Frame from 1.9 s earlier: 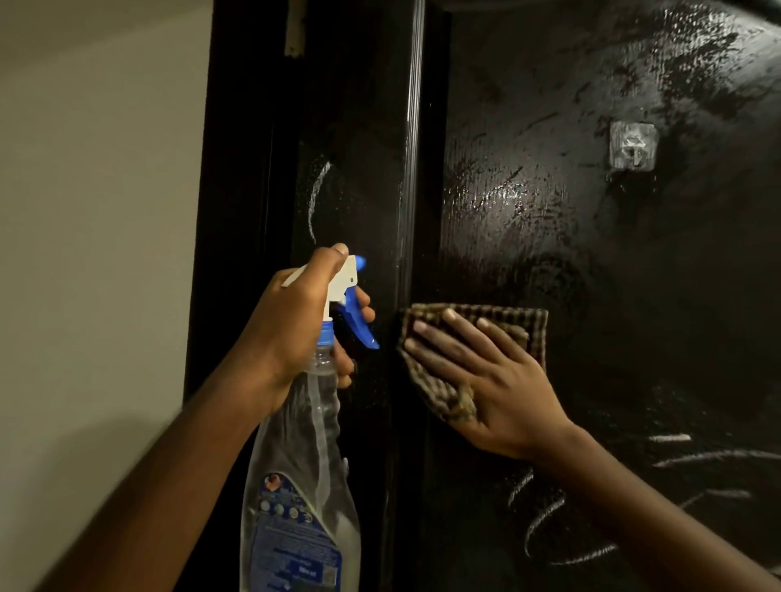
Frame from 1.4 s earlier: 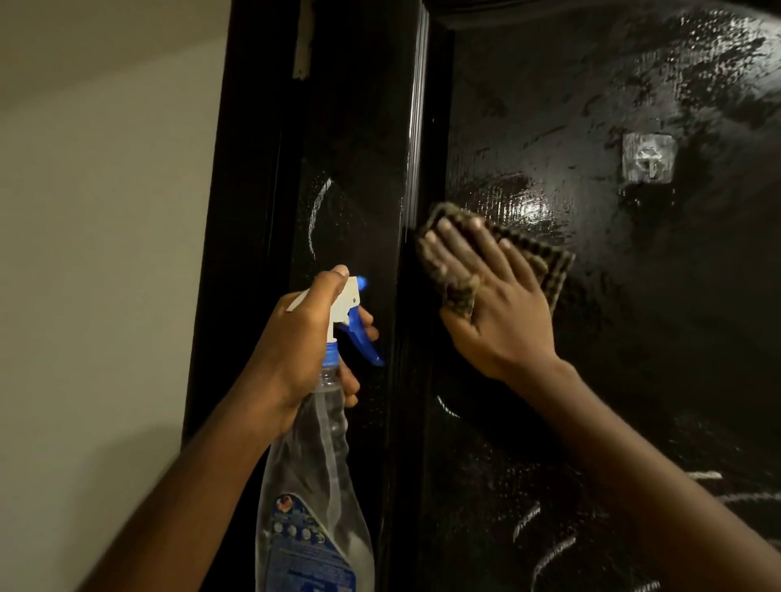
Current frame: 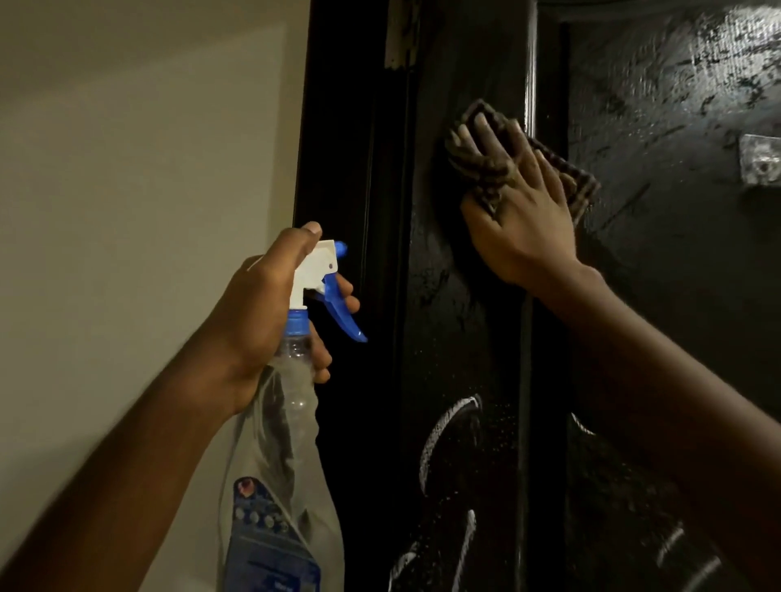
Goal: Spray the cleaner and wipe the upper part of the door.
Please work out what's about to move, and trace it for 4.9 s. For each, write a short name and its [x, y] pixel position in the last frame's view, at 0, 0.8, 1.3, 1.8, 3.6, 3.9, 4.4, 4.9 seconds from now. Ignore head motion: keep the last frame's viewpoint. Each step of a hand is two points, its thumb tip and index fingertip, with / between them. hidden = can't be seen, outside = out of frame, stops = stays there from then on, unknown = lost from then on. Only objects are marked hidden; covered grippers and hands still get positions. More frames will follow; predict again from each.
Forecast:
clear spray bottle with blue trigger: [283, 452] outside outside outside outside outside outside outside
brown checkered cloth: [516, 162] [504, 323] [497, 386] [522, 405] outside [590, 461] [673, 440] [590, 401]
left hand: [318, 223]/[357, 292] [353, 345]/[390, 403] [345, 462]/[366, 520] [322, 473]/[358, 516] [494, 512]/[506, 573] [476, 480]/[499, 540] [492, 482]/[512, 528] [466, 460]/[480, 498]
right hand: [464, 198]/[462, 130] [459, 362]/[439, 300] [443, 423]/[439, 350] [456, 430]/[481, 358] [780, 538]/[740, 488] [524, 491]/[539, 419] [598, 438]/[646, 386] [536, 424]/[547, 361]

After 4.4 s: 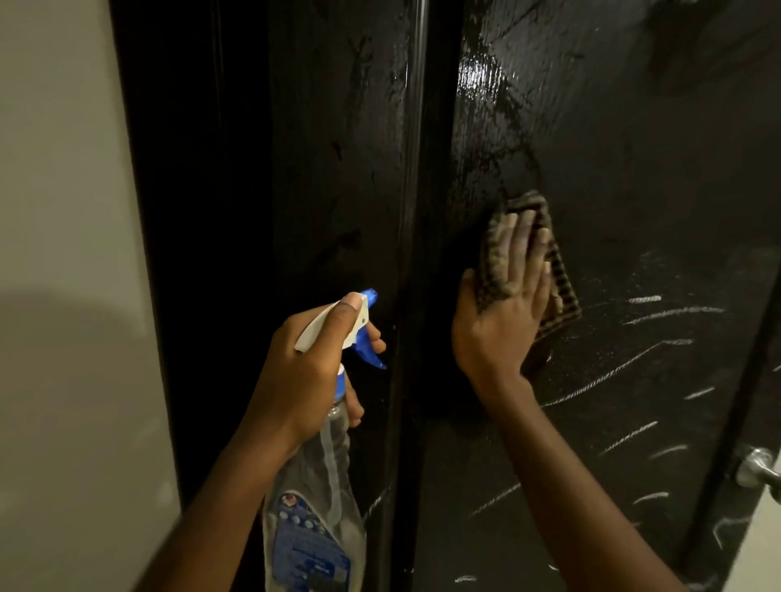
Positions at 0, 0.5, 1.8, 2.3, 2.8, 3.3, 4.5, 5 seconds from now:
clear spray bottle with blue trigger: [318, 476] [302, 464] [452, 462] [525, 460] [538, 444] [610, 465] [589, 453] [595, 442]
brown checkered cloth: [528, 265] [464, 234] [572, 287] [659, 274] [671, 335] outside [706, 283] [745, 322]
left hand: [352, 297]/[377, 338] [331, 281]/[353, 319] [466, 294]/[479, 338] [529, 303]/[532, 342] [556, 292]/[568, 331] [664, 328]/[664, 367] [578, 297]/[582, 335] [591, 294]/[596, 332]
right hand: [469, 268]/[517, 220] [414, 257]/[431, 197] [519, 306]/[545, 251] [603, 279]/[661, 231] [665, 342]/[637, 312] outside/[780, 366] [655, 282]/[698, 242] [696, 333]/[739, 293]

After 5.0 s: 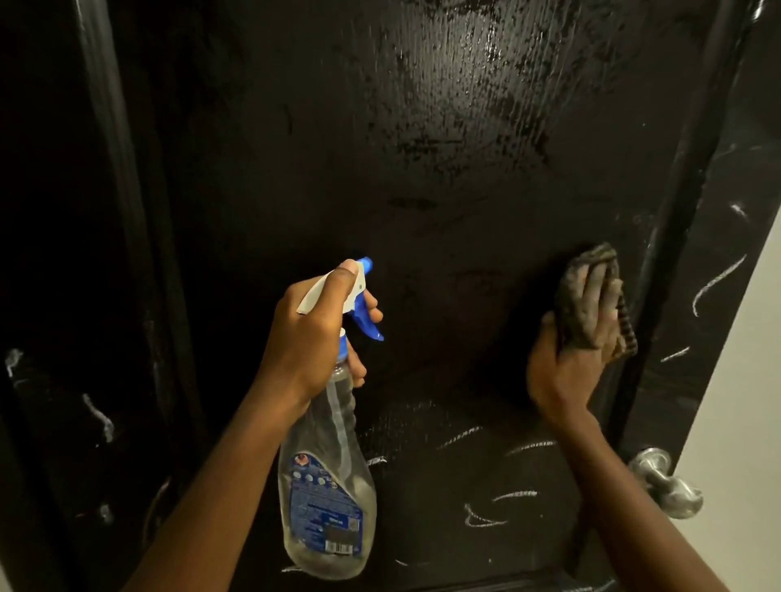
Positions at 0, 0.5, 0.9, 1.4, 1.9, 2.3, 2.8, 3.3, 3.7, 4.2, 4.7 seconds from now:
clear spray bottle with blue trigger: [327, 437] [379, 430] [503, 421] [582, 417] [590, 416] [655, 423] [630, 388] [628, 368] [622, 367] [631, 399] [637, 465]
brown checkered cloth: [597, 303] [578, 334] [660, 254] [682, 213] [678, 364] outside [725, 226] [769, 140] [740, 182] [742, 301] [751, 294]
left hand: [348, 263]/[373, 309] [403, 265]/[425, 309] [503, 259]/[519, 302] [591, 242]/[587, 291] [616, 247]/[616, 292] [718, 259]/[705, 311] [667, 219]/[659, 269] [659, 195]/[654, 246] [658, 193]/[650, 243] [663, 243]/[657, 286] [672, 329]/[668, 370]
right hand: [548, 315]/[592, 267] [529, 359]/[544, 306] [611, 272]/[647, 217] [638, 226]/[659, 169] [685, 371]/[654, 340] outside [666, 255]/[687, 199] [700, 165]/[721, 105] [684, 213]/[695, 156] [693, 321]/[703, 273] [733, 307]/[762, 262]

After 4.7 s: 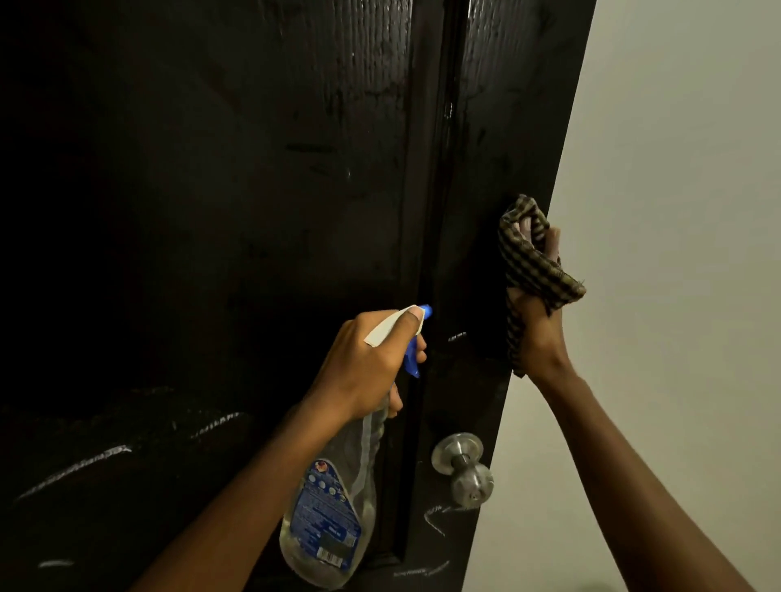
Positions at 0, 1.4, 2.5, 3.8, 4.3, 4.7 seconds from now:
clear spray bottle with blue trigger: [344, 458] [333, 480] [246, 572] outside outside outside
brown checkered cloth: [535, 266] [518, 287] [436, 372] [335, 459] [339, 505] [370, 514]
left hand: [415, 305]/[420, 352] [353, 330]/[374, 363] [303, 389]/[321, 426] [185, 480]/[215, 504] [220, 550]/[251, 558] [246, 546]/[264, 563]
right hand: [512, 281]/[551, 230] [476, 310]/[490, 259] [412, 385]/[434, 336] [300, 471]/[311, 429] [310, 507]/[313, 477] [351, 511]/[371, 479]

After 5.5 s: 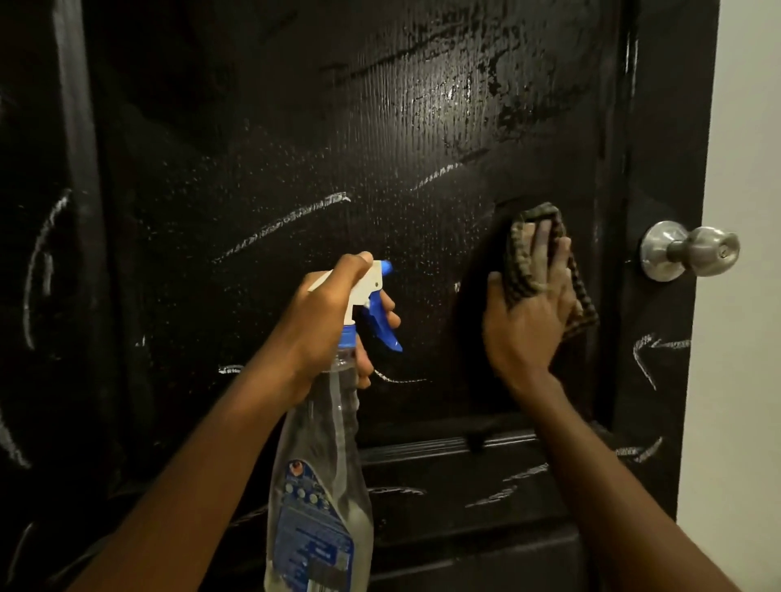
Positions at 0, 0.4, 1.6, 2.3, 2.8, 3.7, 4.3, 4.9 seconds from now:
clear spray bottle with blue trigger: [322, 449] [339, 441] [258, 394] [186, 411] [176, 425] [209, 533] [189, 528] [137, 493]
brown checkered cloth: [547, 269] [532, 321] [435, 234] [363, 192] [409, 129] [478, 321] [464, 304] [410, 277]
left hand: [368, 252]/[394, 311] [396, 251]/[410, 309] [287, 175]/[324, 242] [201, 186]/[249, 250] [206, 207]/[251, 269] [281, 332]/[297, 386] [236, 320]/[269, 369] [210, 269]/[238, 331]
right hand: [495, 271]/[541, 221] [493, 346]/[496, 291] [397, 277]/[389, 212] [325, 245]/[305, 177] [352, 151]/[364, 73] [429, 320]/[470, 269] [413, 309]/[449, 254] [363, 301]/[377, 237]

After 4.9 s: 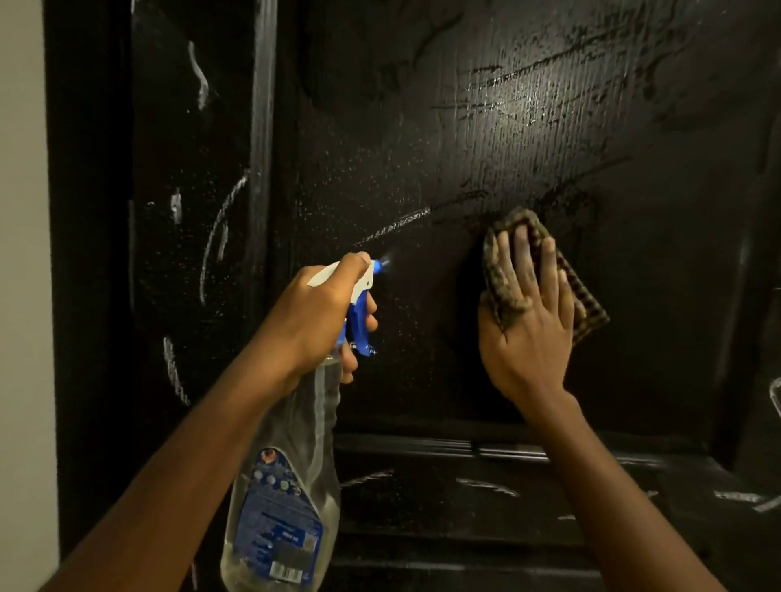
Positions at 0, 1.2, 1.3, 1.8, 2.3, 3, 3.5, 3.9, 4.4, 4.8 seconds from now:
clear spray bottle with blue trigger: [293, 439] [247, 396] [255, 396] [188, 398] [176, 396] [198, 428] [248, 557] [204, 554] [155, 544] [151, 527]
brown checkered cloth: [537, 278] [466, 262] [503, 255] [358, 148] [438, 147] [463, 214] [527, 319] [508, 324] [469, 386] [376, 394]
left hand: [366, 250]/[377, 310] [293, 190]/[319, 251] [302, 190]/[327, 251] [211, 180]/[252, 239] [208, 188]/[249, 245] [248, 225]/[282, 281] [339, 347]/[347, 401] [285, 354]/[296, 408] [231, 347]/[255, 395] [233, 335]/[256, 384]
right hand: [484, 297]/[506, 236] [421, 298]/[417, 237] [453, 288]/[459, 224] [305, 192]/[298, 126] [375, 168]/[392, 95] [408, 249]/[417, 181] [475, 336]/[501, 280] [452, 328]/[491, 281] [422, 410]/[435, 351] [332, 426]/[331, 365]

